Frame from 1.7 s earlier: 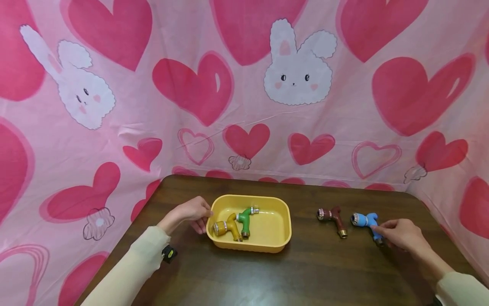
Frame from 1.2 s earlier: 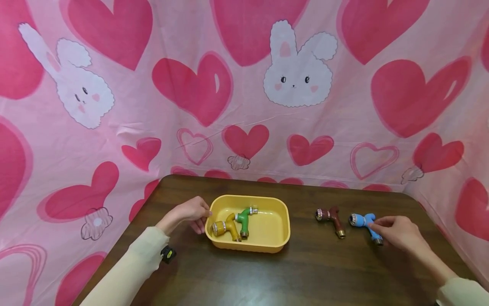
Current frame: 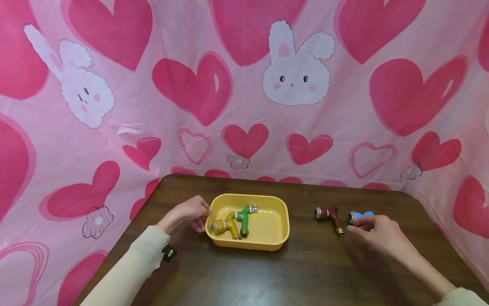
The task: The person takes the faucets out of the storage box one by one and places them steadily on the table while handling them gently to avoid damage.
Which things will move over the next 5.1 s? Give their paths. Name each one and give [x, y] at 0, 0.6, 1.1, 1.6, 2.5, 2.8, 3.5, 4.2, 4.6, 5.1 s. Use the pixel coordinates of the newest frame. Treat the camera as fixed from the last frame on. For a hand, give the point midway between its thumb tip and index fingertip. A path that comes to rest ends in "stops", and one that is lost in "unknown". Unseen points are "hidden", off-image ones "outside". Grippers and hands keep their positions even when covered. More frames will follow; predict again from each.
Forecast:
right hand: [353, 228] [341, 235] [334, 236] [324, 240] [313, 242] [308, 242] [301, 242] [292, 244] [288, 241] [283, 236]

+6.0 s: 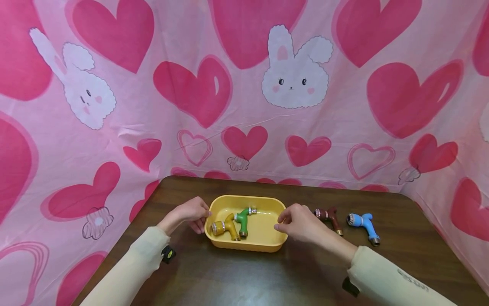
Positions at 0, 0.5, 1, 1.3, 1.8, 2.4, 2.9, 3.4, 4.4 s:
right hand: [277, 230] [272, 223] [265, 220] [261, 220] [258, 218] [256, 218] [255, 217] [251, 220] [248, 221]

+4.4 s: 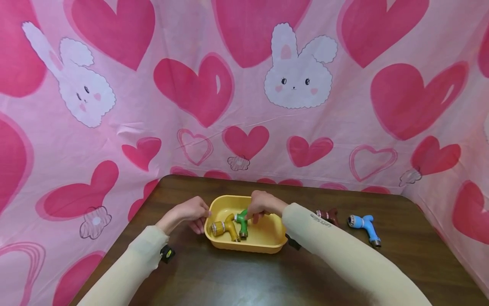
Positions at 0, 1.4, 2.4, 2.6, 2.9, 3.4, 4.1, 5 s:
right hand: [249, 221] [244, 227] [252, 230] stops

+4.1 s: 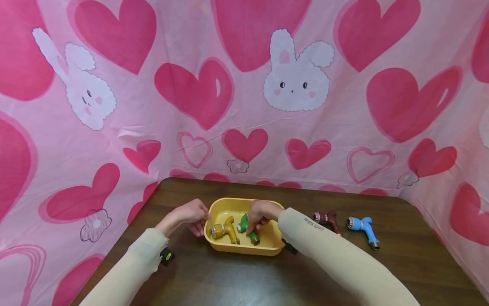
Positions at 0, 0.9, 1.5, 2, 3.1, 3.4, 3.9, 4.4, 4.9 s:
green faucet: [247, 225] [246, 226] [247, 226] [247, 227] [249, 224] [251, 224] [253, 224] [254, 223] [257, 223]
right hand: [250, 232] [249, 234] [251, 234] [251, 234] [254, 233] [255, 234] [257, 234] stops

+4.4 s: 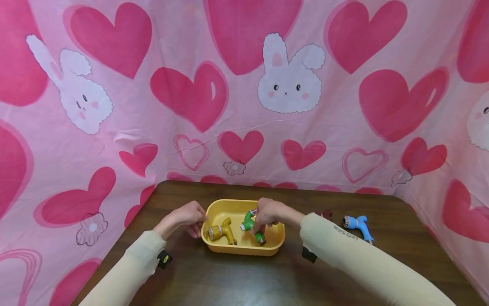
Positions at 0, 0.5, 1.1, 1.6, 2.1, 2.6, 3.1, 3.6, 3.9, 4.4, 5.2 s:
green faucet: [251, 224] [253, 223] [257, 224] [259, 225] [261, 224] [264, 226] [266, 227] [270, 227] [272, 228] [275, 229] [280, 229]
right hand: [255, 234] [257, 234] [262, 235] [264, 235] [265, 235] [268, 237] [271, 238] [274, 238] [276, 240] [279, 241] [284, 240]

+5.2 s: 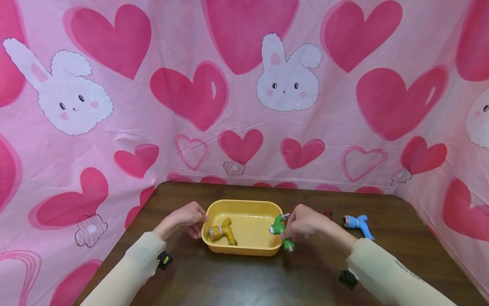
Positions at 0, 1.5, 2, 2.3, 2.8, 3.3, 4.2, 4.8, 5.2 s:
green faucet: [280, 229] [288, 226] [290, 227] [292, 228] [298, 232] [301, 235] [308, 240] [312, 245] [315, 248]
right hand: [284, 239] [292, 238] [295, 239] [297, 240] [303, 245] [306, 248] [313, 254] [318, 259] [322, 262]

